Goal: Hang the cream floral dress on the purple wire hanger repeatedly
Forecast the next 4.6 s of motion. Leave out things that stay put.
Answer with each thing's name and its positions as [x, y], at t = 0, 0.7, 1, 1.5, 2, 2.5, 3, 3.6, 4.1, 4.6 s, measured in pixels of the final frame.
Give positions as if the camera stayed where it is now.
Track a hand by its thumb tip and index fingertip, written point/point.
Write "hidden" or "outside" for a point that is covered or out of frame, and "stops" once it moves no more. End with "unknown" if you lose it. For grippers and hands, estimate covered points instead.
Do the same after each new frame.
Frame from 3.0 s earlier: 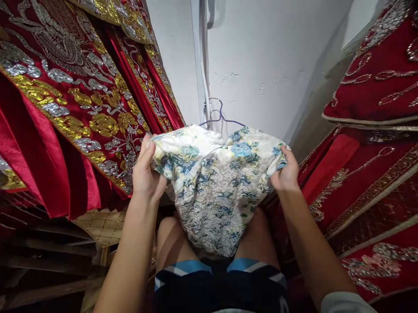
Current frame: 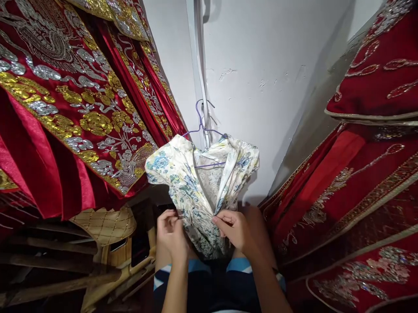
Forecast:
cream floral dress: [202, 187] [201, 182] [203, 179] [207, 184] [206, 184] [220, 188] [225, 228] [234, 232] [204, 209] [204, 193]
left hand: [184, 216]/[176, 213] [216, 220]/[216, 225] [215, 223]/[218, 225] [207, 141]/[208, 145] [153, 180]/[153, 178] [197, 200]/[196, 203] [230, 208]/[233, 213] [214, 237]/[214, 244] [178, 203]/[175, 208] [171, 164]/[171, 167]
right hand: [213, 217]/[218, 231] [209, 171]/[211, 176] [211, 147]/[208, 150] [211, 153]/[214, 159] [212, 196]/[214, 201] [233, 203]/[235, 211] [234, 199]/[207, 215] [236, 226]/[232, 221] [222, 163]/[219, 163] [228, 160]/[234, 165]

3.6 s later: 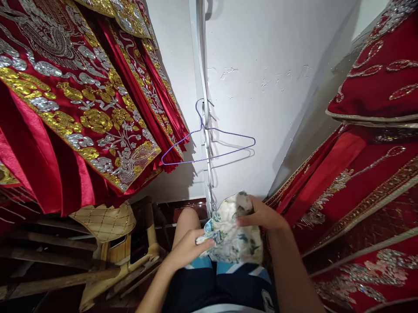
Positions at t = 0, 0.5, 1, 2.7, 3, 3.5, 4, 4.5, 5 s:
cream floral dress: [232, 231] [203, 209] [203, 192] [214, 192] [219, 173] [145, 239] [206, 193] [210, 196] [197, 185]
purple wire hanger: [206, 143] [206, 143] [206, 143] [206, 132] [199, 118] [134, 189] [216, 139] [209, 142] [212, 141]
left hand: [212, 236]/[212, 244] [177, 202]/[174, 207] [171, 163]/[171, 166] [174, 151]/[174, 154] [174, 143]/[173, 145] [164, 142]/[173, 164] unknown
right hand: [234, 225]/[230, 221] [222, 163]/[219, 163] [228, 160]/[234, 165] [262, 148]/[251, 153] [272, 123]/[258, 125] [219, 189]/[209, 174] [277, 151]/[263, 155] [268, 157]/[260, 159] [218, 203]/[217, 215]

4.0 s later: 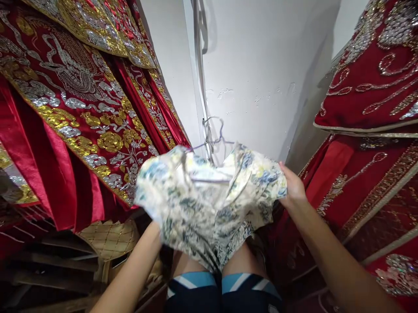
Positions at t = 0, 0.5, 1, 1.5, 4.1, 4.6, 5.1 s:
cream floral dress: [210, 204] [214, 207] [201, 197] [205, 193] [219, 234] [233, 246] [215, 234]
right hand: [275, 161]/[262, 164] [266, 167]/[260, 168] [223, 214]/[222, 226] [224, 225]/[224, 236] unknown

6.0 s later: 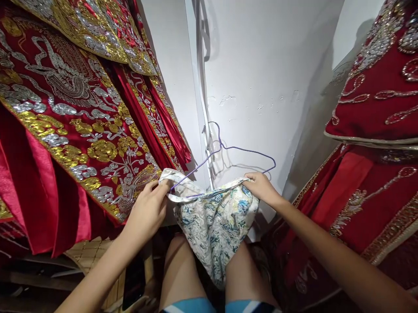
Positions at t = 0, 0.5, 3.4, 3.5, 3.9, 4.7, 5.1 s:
cream floral dress: [212, 222] [208, 222] hidden hidden hidden [201, 217] [206, 205]
purple wire hanger: [222, 163] [222, 163] hidden hidden hidden [210, 163] [210, 163]
right hand: [244, 184]/[249, 188] [239, 190]/[242, 194] [262, 247]/[243, 240] [258, 245]/[240, 243] [245, 248]/[233, 255] [225, 235]/[232, 250] [225, 240]/[230, 252]

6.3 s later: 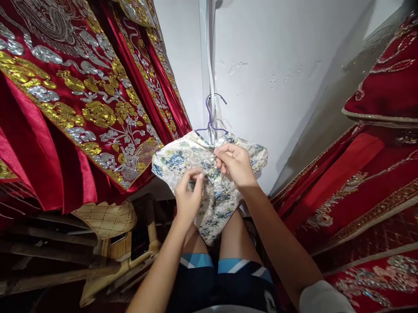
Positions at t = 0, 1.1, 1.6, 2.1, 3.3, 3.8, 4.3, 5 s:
cream floral dress: [210, 181] [217, 178] [232, 203] [211, 219] [208, 192] [209, 195] [214, 192] [211, 208]
left hand: [202, 174]/[203, 171] [171, 190]/[174, 182] [219, 193]/[220, 198] [253, 217]/[260, 217] [175, 175]/[167, 180] [160, 178]/[169, 172] [176, 154]/[176, 154] [181, 160]/[186, 156]
right hand: [211, 148]/[217, 157] [228, 201]/[235, 210] unknown

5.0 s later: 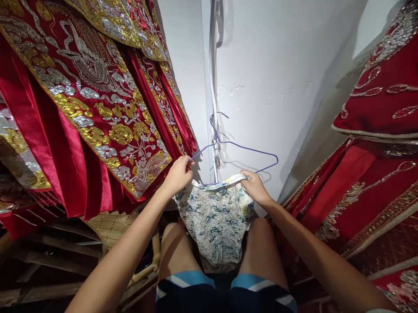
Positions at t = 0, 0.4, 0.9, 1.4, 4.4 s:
cream floral dress: [216, 217] [216, 206] [206, 201] [214, 207] [225, 198]
purple wire hanger: [223, 157] [223, 157] [223, 157] [223, 157] [240, 145]
left hand: [187, 171]/[192, 167] [175, 163]/[183, 155] [184, 145]/[188, 144] [198, 146]/[193, 154] [214, 245]/[186, 229]
right hand: [242, 182]/[243, 183] [240, 183]/[244, 185] [234, 185]/[238, 188] [236, 188]/[237, 189] outside/[184, 234]

